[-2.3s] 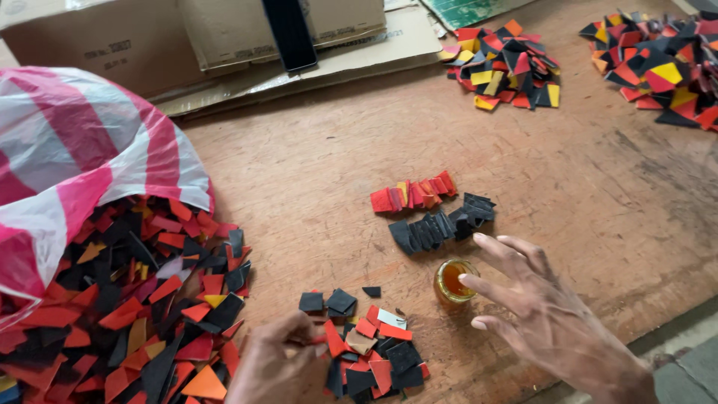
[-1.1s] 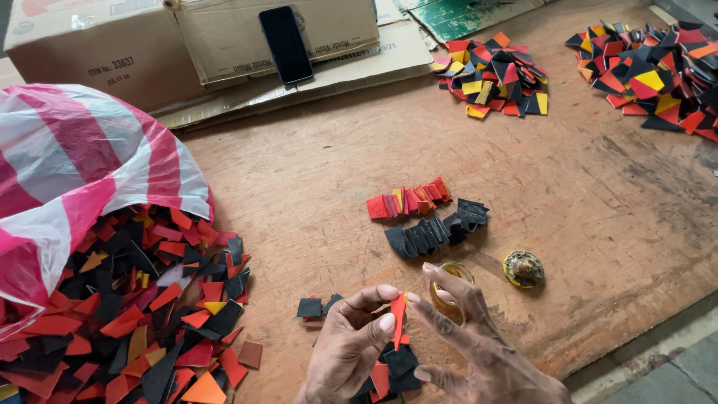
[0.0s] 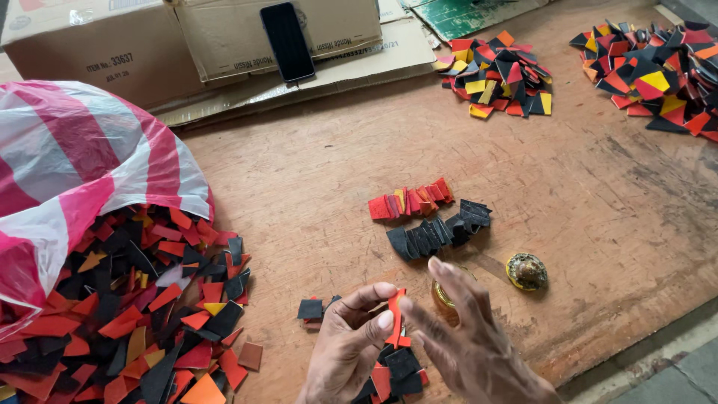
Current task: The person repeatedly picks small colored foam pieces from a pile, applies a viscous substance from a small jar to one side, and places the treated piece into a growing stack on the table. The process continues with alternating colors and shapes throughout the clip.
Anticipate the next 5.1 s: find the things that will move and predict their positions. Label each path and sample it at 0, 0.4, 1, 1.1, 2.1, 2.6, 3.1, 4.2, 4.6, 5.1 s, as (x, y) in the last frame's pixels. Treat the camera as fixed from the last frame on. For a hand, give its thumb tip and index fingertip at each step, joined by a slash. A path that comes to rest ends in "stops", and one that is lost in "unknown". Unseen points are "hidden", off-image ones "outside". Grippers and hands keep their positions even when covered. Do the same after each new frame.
narrow red foam piece: (396, 316) (374, 261) (383, 201) (375, 203) (375, 203) (375, 203) (375, 203) (375, 203) (375, 203) hidden
long red foam piece: (336, 343) (336, 343) (336, 343) (336, 343) (359, 316) (372, 302) (398, 324) (405, 343) (373, 241) (378, 205)
left hand: (389, 315)/(391, 292) (367, 273)/(366, 261) (377, 215)/(384, 208) (371, 218)/(381, 211) (325, 327)/(324, 315) (365, 316)/(365, 299) (387, 321)/(394, 312) (398, 334)/(404, 325) (363, 244)/(361, 238) (372, 202)/(370, 192)
right hand: (415, 338)/(404, 301) (453, 312)/(469, 253) (487, 316)/(502, 256) (487, 315)/(499, 253) (466, 317)/(453, 279) (500, 330)/(507, 285) (415, 372)/(407, 301) (422, 329)/(411, 291) (488, 316)/(497, 262) (501, 312)/(509, 258)

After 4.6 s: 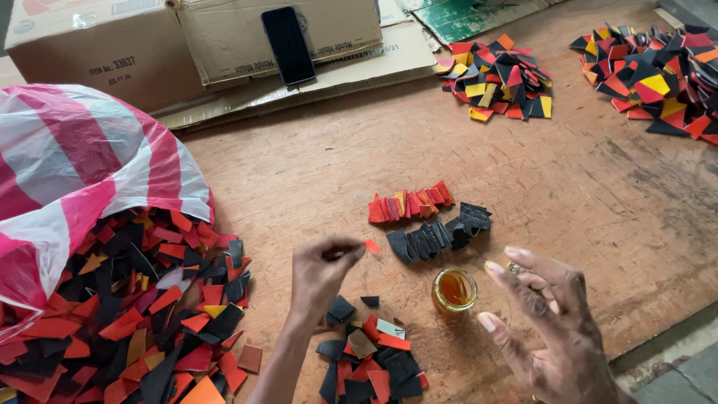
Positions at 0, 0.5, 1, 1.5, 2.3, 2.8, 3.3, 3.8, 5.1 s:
long red foam piece: (371, 247) (377, 210) stops
wide red foam piece: hidden hidden hidden hidden hidden (380, 320) (382, 316) (395, 334) (379, 308)
small white rectangular piece: (390, 329) (390, 329) (390, 329) (395, 320) (396, 316) (394, 318) (409, 302) stops
left hand: (362, 250)/(360, 243) (371, 208)/(368, 197) (351, 271)/(356, 269) (375, 328)/(368, 321) (353, 318)/(357, 301) (368, 327)/(380, 302) (366, 317)/(378, 307) (384, 329)/(381, 313) (374, 305)/(368, 281)
right hand: (487, 324)/(495, 270) (500, 319)/(508, 265) (493, 334)/(489, 278) (469, 333)/(454, 285) (464, 319)/(449, 283) (475, 327)/(468, 295) (479, 339)/(476, 306) (425, 393)/(416, 331) (473, 332)/(511, 265)

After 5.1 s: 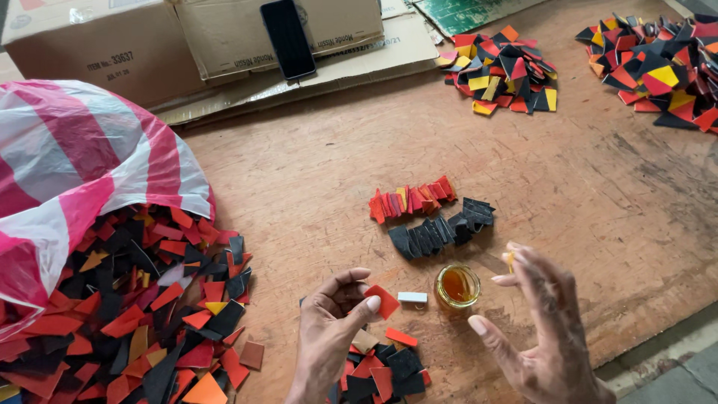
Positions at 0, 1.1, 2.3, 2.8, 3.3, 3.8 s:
wide red foam piece: (381, 301) (400, 320) (372, 209) stops
small red foam piece: hidden hidden (357, 310) (357, 310) (357, 310) (379, 319)
left hand: (376, 299)/(370, 274) (394, 318)/(398, 307) (348, 234)/(351, 227) (335, 303)/(330, 299) (354, 315)/(347, 304) (373, 317)/(369, 308)
right hand: (476, 324)/(514, 257) (424, 349)/(417, 304) (500, 324)/(490, 278) (469, 320)/(455, 276) (486, 324)/(473, 290) (471, 377)/(477, 332)

